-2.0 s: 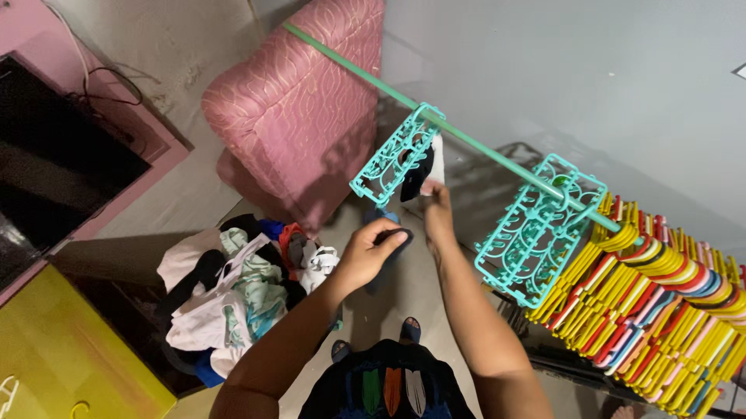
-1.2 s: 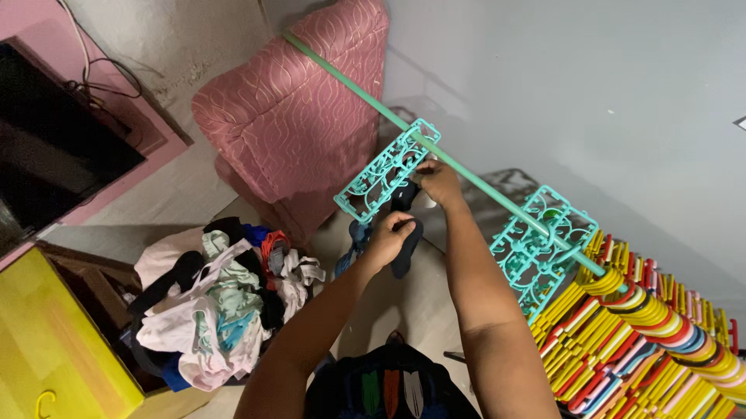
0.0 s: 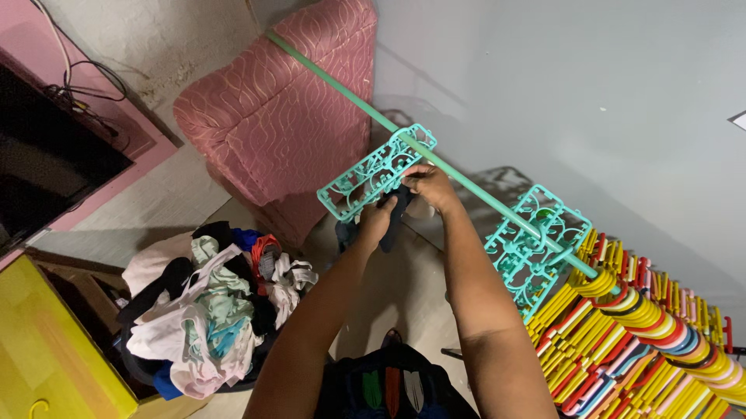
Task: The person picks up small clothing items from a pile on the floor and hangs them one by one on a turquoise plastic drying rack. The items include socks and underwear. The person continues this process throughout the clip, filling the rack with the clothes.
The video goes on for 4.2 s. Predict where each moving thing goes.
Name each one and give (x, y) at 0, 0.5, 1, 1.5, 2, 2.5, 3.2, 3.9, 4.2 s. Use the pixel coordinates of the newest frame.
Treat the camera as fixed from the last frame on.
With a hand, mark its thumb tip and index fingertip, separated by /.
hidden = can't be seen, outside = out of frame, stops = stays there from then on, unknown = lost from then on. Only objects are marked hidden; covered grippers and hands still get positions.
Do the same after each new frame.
turquoise plastic clip drying rack: (377, 172) (381, 173) (380, 173) (379, 174) (371, 187) stops
white underwear: (204, 283) (204, 283) (204, 283) (204, 283) (204, 283) (204, 283) (197, 303) (197, 301) (231, 267)
left hand: (394, 200)/(390, 196) (397, 198)/(394, 194) (394, 195)/(391, 199) (395, 194)/(395, 196) (388, 233)/(385, 220) (263, 246)/(270, 241) (157, 315)/(157, 306) (146, 299)/(147, 293) (156, 271)/(169, 250)
right hand: (403, 181)/(403, 176) (403, 179)/(405, 176) (403, 179)/(404, 173) (406, 181)/(407, 177) (421, 177)/(422, 172) (383, 218)/(391, 220) (253, 301)/(251, 294) (230, 308)/(225, 298) (215, 328)/(209, 296)

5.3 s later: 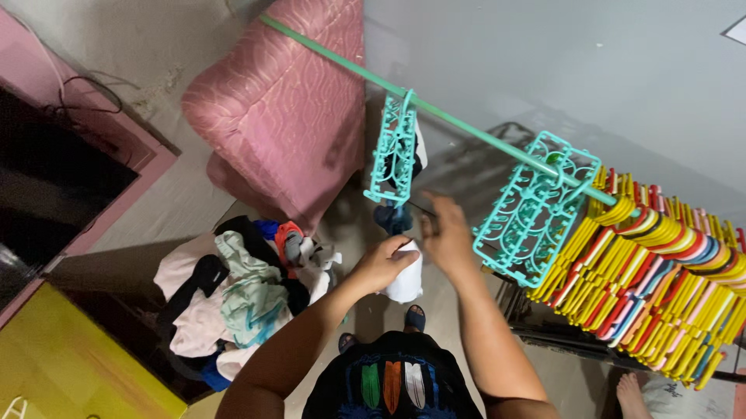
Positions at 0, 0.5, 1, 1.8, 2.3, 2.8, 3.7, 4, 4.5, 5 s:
turquoise plastic clip drying rack: (394, 149) (400, 142) (403, 132) (406, 131) (404, 133) (408, 132) (407, 133) (405, 136) (406, 143) (406, 143)
white underwear: (404, 274) (434, 232) (417, 213) (403, 211) (405, 203) (408, 200) (412, 194) (402, 191) (409, 192) (409, 192)
left hand: (414, 256)/(411, 250) (431, 212)/(431, 208) (419, 192)/(413, 190) (406, 190)/(400, 190) (402, 188)/(396, 187) (400, 181)/(398, 181) (400, 173)/(399, 171) (404, 189)/(390, 175) (360, 235)/(364, 231) (230, 284)/(229, 280)
right hand: (425, 220)/(427, 196) (424, 165)/(422, 144) (417, 162)/(414, 152) (397, 165)/(393, 148) (397, 156)/(398, 157) (403, 154)/(398, 153) (405, 157)/(402, 155) (408, 161)/(404, 157) (409, 170)/(418, 163) (307, 241)/(299, 234)

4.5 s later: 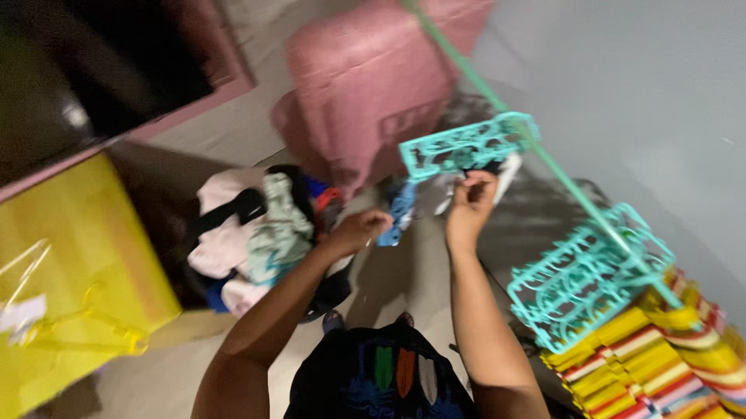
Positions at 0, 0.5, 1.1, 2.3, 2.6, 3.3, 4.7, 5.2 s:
mint underwear with blue trim: (275, 248) (275, 248) (273, 246) (297, 233) (329, 234) (414, 247) (434, 243) (433, 236)
left hand: (383, 223)/(388, 221) (248, 218)/(249, 215) (263, 233)/(258, 226) (265, 182)/(271, 183) (299, 195)/(302, 191) (382, 219)/(387, 219) (435, 235)/(452, 222) (409, 217)/(424, 224)
right hand: (457, 181)/(469, 177) (334, 209)/(328, 199) (296, 248)/(293, 222) (325, 236)/(326, 217) (369, 214)/(361, 197) (455, 211)/(437, 196) (450, 244)/(454, 228) (467, 226)/(472, 230)

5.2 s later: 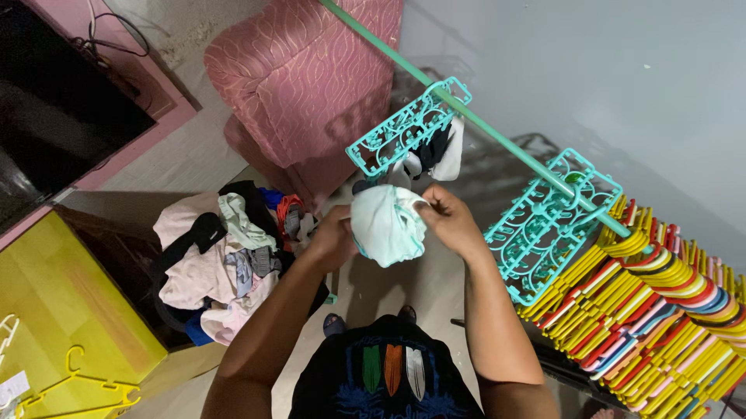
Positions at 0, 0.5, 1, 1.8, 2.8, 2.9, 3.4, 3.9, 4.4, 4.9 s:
mint underwear with blue trim: (387, 223) (409, 230) (389, 233) (392, 244) (385, 197) (387, 199) (387, 207) (371, 229) (377, 224) (375, 222)
left hand: (359, 211)/(378, 214) (363, 215)/(356, 218) (379, 226)/(375, 228) (400, 230)/(391, 226) (380, 188)/(378, 190) (378, 189)/(376, 191) (375, 190)/(372, 184) (384, 181)/(378, 176) (380, 181)/(378, 177) (377, 180)/(375, 176)
right hand: (415, 206)/(421, 209) (413, 205)/(416, 210) (416, 215)/(421, 204) (409, 217)/(405, 203) (381, 168)/(379, 159) (382, 169)/(381, 161) (387, 165)/(387, 162) (393, 172)/(387, 166) (387, 171)/(382, 167) (387, 173)/(381, 168)

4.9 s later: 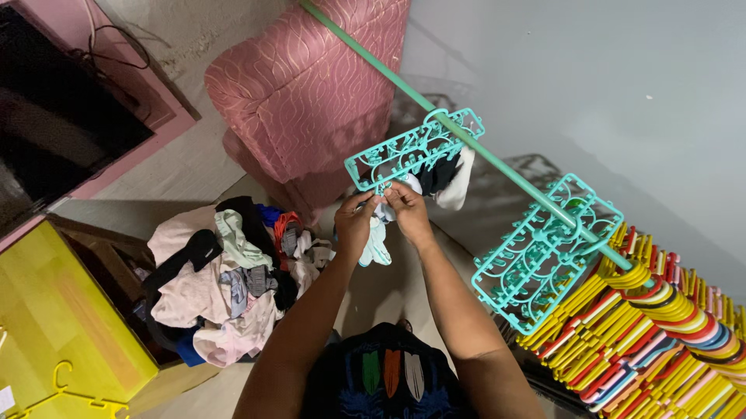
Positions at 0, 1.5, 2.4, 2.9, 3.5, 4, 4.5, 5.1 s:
mint underwear with blue trim: (374, 242) (387, 226) (384, 214) (384, 214) hidden hidden hidden hidden
left hand: (377, 198)/(375, 193) (378, 207)/(370, 204) (357, 203)/(350, 194) (369, 194)/(356, 172) (425, 233)/(430, 213) (374, 169)/(359, 140) (366, 181)/(356, 165) (324, 201)/(313, 185)
right hand: (387, 191)/(381, 185) (390, 186)/(385, 183) (414, 186)/(423, 170) (421, 131)/(428, 117) (422, 132)/(427, 122) (424, 134)/(429, 125) (423, 132)/(430, 121) (373, 206)/(369, 199)

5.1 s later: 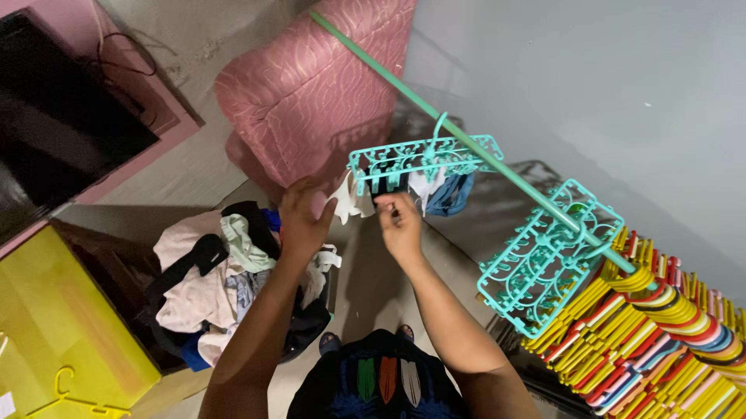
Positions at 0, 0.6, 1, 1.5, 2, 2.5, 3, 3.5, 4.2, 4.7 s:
pale green underwear: (244, 244) (244, 244) (244, 244) (243, 251) (274, 228) (323, 239) (374, 237) (369, 244) (373, 256) (378, 234)
left hand: (334, 201)/(324, 185) (214, 245)/(212, 241) (188, 270)/(183, 264) (227, 253)/(240, 263) (273, 264)/(268, 251) (278, 224)/(272, 235) (364, 250)/(370, 229) (348, 210)/(361, 206) (377, 231)/(388, 235) (377, 241)/(370, 219)
right hand: (382, 207)/(379, 200) (315, 244)/(309, 237) (274, 268)/(276, 252) (257, 263)/(260, 260) (279, 232)/(277, 231) (356, 214)/(345, 213) (368, 228)/(360, 205) (375, 258)/(370, 249) (402, 220)/(402, 226) (393, 239)/(389, 236)

